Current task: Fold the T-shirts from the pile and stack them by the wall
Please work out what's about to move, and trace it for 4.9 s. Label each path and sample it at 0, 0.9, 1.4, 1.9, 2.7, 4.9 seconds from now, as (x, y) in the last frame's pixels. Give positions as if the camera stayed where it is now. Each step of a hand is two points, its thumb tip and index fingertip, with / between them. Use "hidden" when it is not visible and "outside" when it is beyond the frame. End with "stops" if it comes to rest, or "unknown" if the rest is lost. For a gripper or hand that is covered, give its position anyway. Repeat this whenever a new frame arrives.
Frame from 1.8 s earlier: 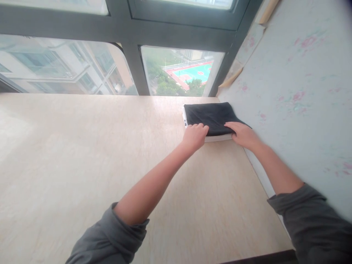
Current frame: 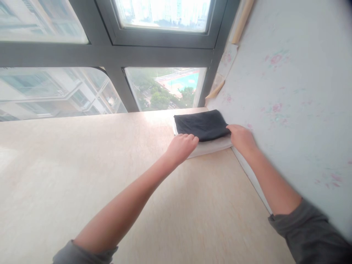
black T-shirt: (202, 125) (201, 134) (205, 134) stops
left hand: (188, 145)/(191, 148) (191, 152)/(189, 139) (156, 199)/(155, 183) (165, 247)/(170, 223) (167, 260)/outside outside
right hand: (234, 134)/(223, 128) (211, 124)/(215, 118) (202, 201)/(207, 182) (179, 237)/(168, 222) (176, 256)/outside (163, 215)/(152, 211)

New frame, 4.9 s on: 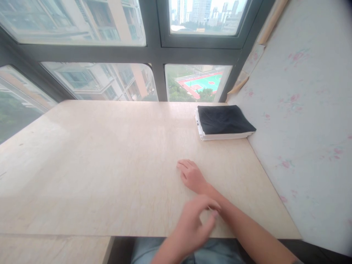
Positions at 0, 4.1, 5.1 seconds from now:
left hand: (216, 215)/(220, 213) (162, 166)/(164, 165) (186, 171)/(188, 172)
right hand: (183, 172)/(176, 168) (154, 239)/(142, 237) (217, 119)/(222, 114)

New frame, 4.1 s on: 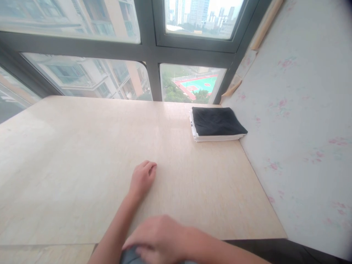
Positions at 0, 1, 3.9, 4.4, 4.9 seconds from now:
black T-shirt: (217, 122) (215, 121) (120, 198) (65, 175) (52, 168)
left hand: (154, 168)/(157, 168) (179, 173)/(181, 174) unknown
right hand: (141, 246)/(129, 245) (211, 121)/(216, 117) (177, 78)/(181, 88) (195, 17)/(184, 43) (128, 105)/(127, 106)

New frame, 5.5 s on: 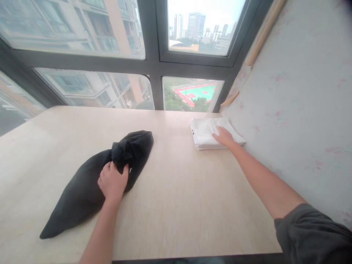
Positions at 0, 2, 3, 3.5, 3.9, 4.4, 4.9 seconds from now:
black T-shirt: (102, 176) (61, 223) stops
cream T-shirt: (215, 133) (184, 178) (96, 175) stops
left hand: (126, 164)/(116, 162) (159, 205)/(157, 198) unknown
right hand: (214, 133)/(216, 127) (215, 62)/(217, 92) (121, 128)/(115, 130) (211, 133)/(211, 127) (216, 135)/(216, 137) (224, 127)/(222, 128) (224, 132)/(224, 132)

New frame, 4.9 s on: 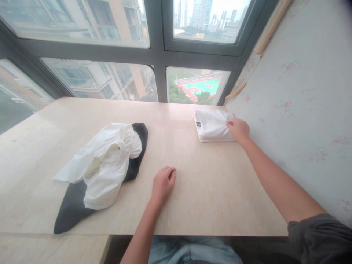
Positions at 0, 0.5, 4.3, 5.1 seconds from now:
white T-shirt with gray graphic: (216, 124) (222, 104) (100, 180) (94, 171)
left hand: (174, 172)/(176, 173) (173, 172)/(176, 173) (84, 167)/(81, 158) unknown
right hand: (228, 124)/(227, 124) (246, 84)/(243, 86) (123, 145)/(114, 143) (220, 132)/(220, 129)

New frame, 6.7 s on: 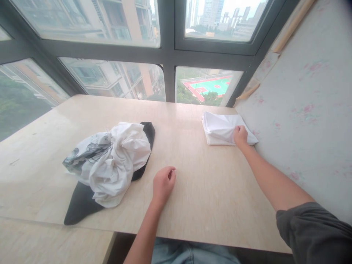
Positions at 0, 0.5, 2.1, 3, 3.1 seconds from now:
white T-shirt with black lettering: (227, 128) (233, 109) (195, 158) (178, 177) (179, 175)
left hand: (172, 172)/(175, 171) (172, 172)/(175, 171) (164, 154)/(165, 144) (165, 152)/(161, 159) (154, 150)/(154, 159)
right hand: (237, 127)/(235, 128) (261, 84)/(258, 85) (280, 75)/(272, 86) (186, 159)/(186, 160) (202, 148)/(200, 149)

